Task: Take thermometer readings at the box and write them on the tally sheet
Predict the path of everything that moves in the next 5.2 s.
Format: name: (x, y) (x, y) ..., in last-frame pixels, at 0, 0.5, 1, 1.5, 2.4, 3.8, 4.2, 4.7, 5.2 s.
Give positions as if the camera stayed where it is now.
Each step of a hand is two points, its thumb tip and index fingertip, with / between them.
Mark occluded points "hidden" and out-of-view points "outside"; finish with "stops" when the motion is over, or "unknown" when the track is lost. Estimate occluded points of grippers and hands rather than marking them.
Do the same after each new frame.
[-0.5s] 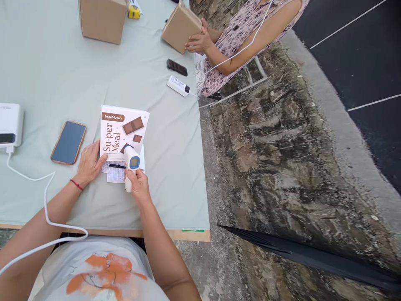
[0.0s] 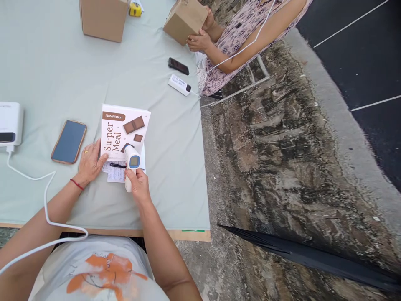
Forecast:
white and blue infrared thermometer: (131, 164) (131, 165) (159, 174) (161, 168) (160, 172) stops
black pen: (122, 166) (122, 166) (122, 166) (122, 166) (130, 172) (147, 188) stops
left hand: (106, 155)/(104, 139) (112, 159)/(105, 140) (111, 159)/(100, 136) (110, 156)/(104, 140) (119, 170)/(101, 137) (116, 175)/(102, 138) stops
right hand: (126, 169)/(123, 168) (126, 169)/(125, 169) (150, 177)/(151, 178) (154, 174)/(159, 171) (141, 176)/(138, 176) (132, 180)/(130, 181) stops

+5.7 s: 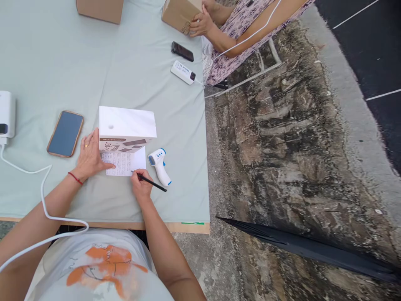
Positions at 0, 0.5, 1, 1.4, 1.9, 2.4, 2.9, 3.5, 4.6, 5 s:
white and blue infrared thermometer: (159, 166) (159, 166) (159, 166) (158, 161) (136, 157) (128, 155) (127, 155) (142, 167) (162, 168) (162, 168)
white Super Meal box: (127, 129) (127, 129) (128, 129) (121, 121) (118, 121) (120, 120) (121, 121) (120, 121) (122, 127) (126, 133)
black pen: (150, 181) (148, 182) (128, 168) (117, 161) (117, 161) (117, 161) (117, 161) (117, 161) (119, 161) (129, 170)
left hand: (116, 169)/(102, 131) (116, 168)/(101, 131) (110, 152)/(95, 127) (104, 147)/(98, 129) (103, 146)/(97, 128) (102, 146)/(100, 130) (102, 147)/(99, 130) (102, 146)/(98, 128) (106, 148)/(100, 129) (114, 158)/(102, 132)
right hand: (134, 173)/(132, 175) (134, 173)/(133, 175) (141, 167)/(138, 162) (153, 168)/(163, 160) (133, 165)/(130, 168) (123, 161)/(122, 161) (122, 162)/(123, 162) (135, 171)/(136, 170) (138, 165)/(134, 160) (141, 175)/(140, 176)

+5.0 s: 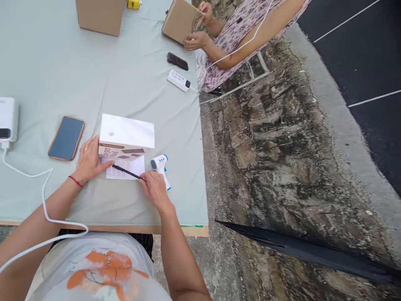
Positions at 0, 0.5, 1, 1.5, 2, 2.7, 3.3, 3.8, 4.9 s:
white and blue infrared thermometer: (161, 169) (161, 169) (161, 169) (161, 169) (161, 169) (161, 169) (161, 169) (161, 169) (134, 160)
white Super Meal box: (126, 137) (128, 136) (128, 136) (128, 136) (128, 136) (128, 136) (128, 136) (128, 135) (119, 127)
black pen: (128, 172) (148, 186) (145, 184) (147, 184) (146, 184) (147, 183) (148, 183) (148, 183) (118, 159)
left hand: (114, 161)/(102, 135) (117, 172)/(100, 135) (116, 174)/(103, 137) (116, 174)/(102, 136) (116, 174)/(104, 136) (117, 175)/(104, 136) (117, 171)/(101, 134) (112, 156)/(99, 130) (103, 148)/(101, 136)
right hand: (141, 178)/(139, 179) (133, 177)/(133, 177) (131, 178)/(131, 180) (132, 178)/(131, 180) (132, 178)/(132, 180) (133, 177)/(133, 179) (134, 177)/(134, 179) (146, 174)/(143, 168) (131, 167)/(128, 171)

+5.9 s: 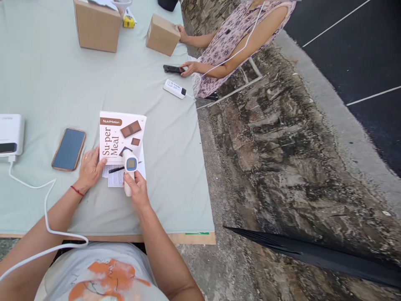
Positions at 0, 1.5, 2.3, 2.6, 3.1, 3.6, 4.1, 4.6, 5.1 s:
white and blue infrared thermometer: (130, 169) (161, 173) (162, 179) stops
white Super Meal box: (121, 137) (125, 140) (129, 144) stops
black pen: (119, 169) (119, 169) (166, 186) (151, 194) stops
left hand: (105, 159)/(104, 147) (108, 164)/(98, 143) (116, 170)/(104, 146) (117, 182)/(103, 146) stops
right hand: (125, 173)/(124, 174) (155, 179)/(157, 174) (150, 187)/(151, 187) (138, 186)/(137, 183) (132, 186)/(132, 187) stops

